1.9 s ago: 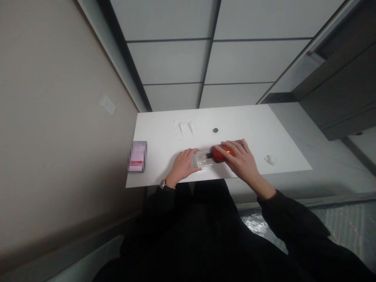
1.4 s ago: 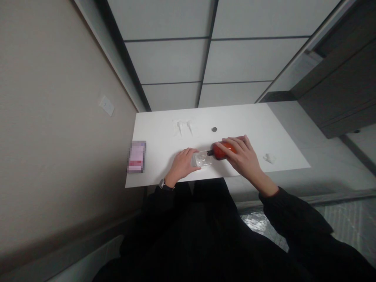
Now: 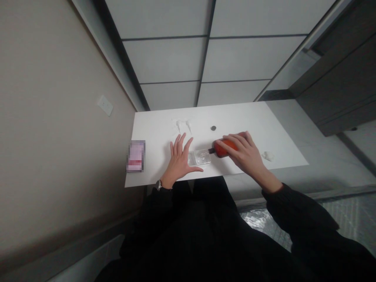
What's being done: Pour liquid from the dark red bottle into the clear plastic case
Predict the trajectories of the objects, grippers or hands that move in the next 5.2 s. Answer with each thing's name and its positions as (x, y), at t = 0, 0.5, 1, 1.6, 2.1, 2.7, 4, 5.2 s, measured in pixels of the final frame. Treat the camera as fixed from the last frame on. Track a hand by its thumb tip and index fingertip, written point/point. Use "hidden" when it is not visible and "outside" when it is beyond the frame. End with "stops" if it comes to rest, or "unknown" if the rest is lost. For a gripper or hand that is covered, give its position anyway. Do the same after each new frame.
dark red bottle: (227, 147) (226, 147) (225, 148) (224, 148) (223, 148) (222, 148) (217, 147) (218, 145)
left hand: (202, 168)/(192, 139) (168, 160)/(167, 152) (171, 160)/(169, 152) (171, 160)/(170, 153) (172, 161)/(170, 153) (172, 161)/(171, 153) (172, 161)/(171, 154) (176, 160)/(172, 154)
right hand: (230, 149)/(216, 139) (230, 149)/(216, 139) (231, 149)/(215, 140) (229, 149)/(213, 141) (230, 149)/(213, 140) (228, 148)/(210, 141) (221, 148)/(203, 145) (211, 148)/(201, 148)

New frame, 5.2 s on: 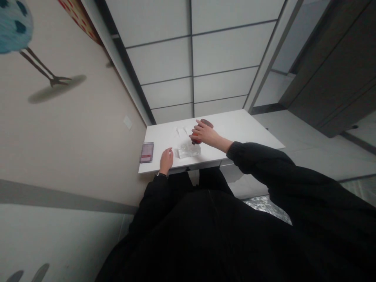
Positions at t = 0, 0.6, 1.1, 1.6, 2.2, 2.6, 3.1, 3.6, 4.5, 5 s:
dark red bottle: (200, 132) (206, 138) (210, 137) (205, 132) stops
crumpled white tissue: (248, 143) (248, 143) (248, 143) (234, 141) (215, 138) (194, 138) (228, 138) (231, 138) (236, 137) (236, 137)
left hand: (176, 151)/(173, 148) (171, 150)/(172, 148) (195, 153)/(189, 138) (190, 146)/(188, 136) (190, 153)/(188, 141) (192, 155)/(189, 144) (190, 151)/(188, 140) (191, 146)/(186, 132) (182, 153)/(174, 141) (181, 151)/(174, 143)
right hand: (197, 134)/(191, 136) (208, 143)/(207, 130) (206, 146)/(215, 134) (225, 135)/(229, 129) (214, 141)/(215, 135) (195, 143)/(190, 138) (228, 142)/(226, 139) (209, 133)/(203, 126) (206, 127)/(204, 125) (205, 129)/(206, 125)

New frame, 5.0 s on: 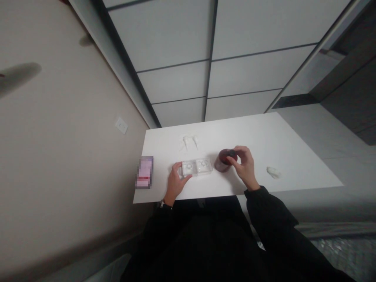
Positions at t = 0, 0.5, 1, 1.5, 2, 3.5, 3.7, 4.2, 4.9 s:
small black bottle cap: (231, 154) (232, 152) (238, 150) (231, 151) stops
white pump head with tube: (185, 141) (185, 141) (185, 141) (185, 141) (185, 141) (182, 152) (184, 157) (187, 163) (188, 165)
left hand: (189, 174)/(180, 163) (190, 174)/(178, 161) (189, 174)/(182, 161) (189, 173)/(181, 161) (189, 173)/(181, 161) (183, 153)/(181, 145) (186, 160)/(185, 154) (190, 166)/(188, 161) (191, 166)/(189, 162)
right hand: (227, 156)/(230, 148) (227, 155)/(227, 149) (233, 153)/(233, 145) (226, 156)/(228, 146) (226, 154)/(230, 147) (254, 172)/(257, 186) (253, 172)/(257, 186) (250, 172)/(254, 187) (250, 172)/(254, 187)

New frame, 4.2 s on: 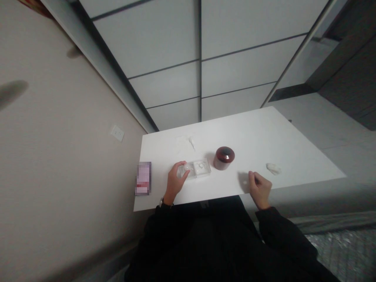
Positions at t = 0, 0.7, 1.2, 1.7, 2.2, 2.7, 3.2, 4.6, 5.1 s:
white pump head with tube: (185, 167) (186, 168) (185, 169) (186, 170) (185, 174) (184, 176) (186, 170) (189, 167) (189, 167)
white pump head with tube: (191, 142) (191, 142) (191, 142) (191, 142) (191, 142) (191, 142) hidden (190, 136) (216, 148)
left hand: (188, 170)/(185, 164) (189, 170)/(187, 166) (188, 171)/(185, 163) (193, 174)/(184, 163) (195, 175)/(185, 163) (195, 175)/(185, 163) (196, 175)/(185, 162) (198, 183)/(181, 161) (203, 177)/(191, 153)
right hand: (249, 172)/(255, 186) (249, 172)/(254, 186) (249, 172)/(254, 187) (193, 176)/(185, 157) (194, 172)/(178, 156) (184, 175)/(177, 153) (193, 168)/(182, 167) (195, 136)/(193, 136) (215, 150)/(213, 148)

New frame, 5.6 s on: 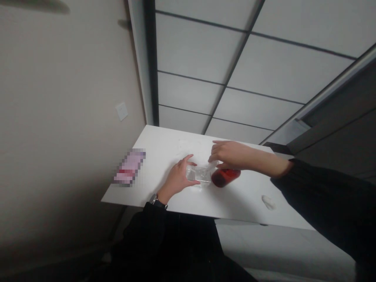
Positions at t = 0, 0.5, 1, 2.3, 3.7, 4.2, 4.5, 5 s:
white pump head with tube: (214, 163) (204, 169) (202, 172) (204, 168) stops
left hand: (199, 183)/(193, 156) (199, 184)/(194, 156) (200, 184)/(195, 156) (196, 176)/(193, 155) (188, 176)/(185, 164) (190, 177)/(187, 158) (190, 173)/(190, 165) (189, 173)/(188, 163)

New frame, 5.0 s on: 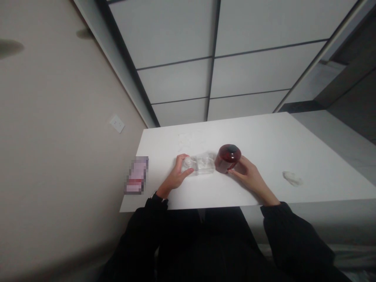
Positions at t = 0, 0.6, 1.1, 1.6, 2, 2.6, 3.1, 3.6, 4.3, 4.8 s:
white pump head with tube: (187, 162) (188, 162) (189, 161) (188, 161) (188, 161) (186, 151) (187, 150) (176, 133) (189, 137) (189, 134)
left hand: (192, 168)/(190, 159) (193, 165)/(193, 159) (195, 165)/(190, 158) (197, 167)/(188, 158) (197, 167)/(187, 157) (187, 157)/(182, 146) (186, 153)/(184, 144) (178, 137)/(175, 129) (192, 140)/(193, 133) (210, 161)/(214, 152)
right hand: (227, 169)/(227, 157) (227, 169)/(227, 158) (227, 169)/(227, 157) (227, 169)/(227, 158) (227, 169)/(228, 159) (227, 168)/(228, 159) (227, 168)/(228, 158) (227, 168)/(227, 158) (229, 169)/(229, 155) (216, 179)/(214, 160)

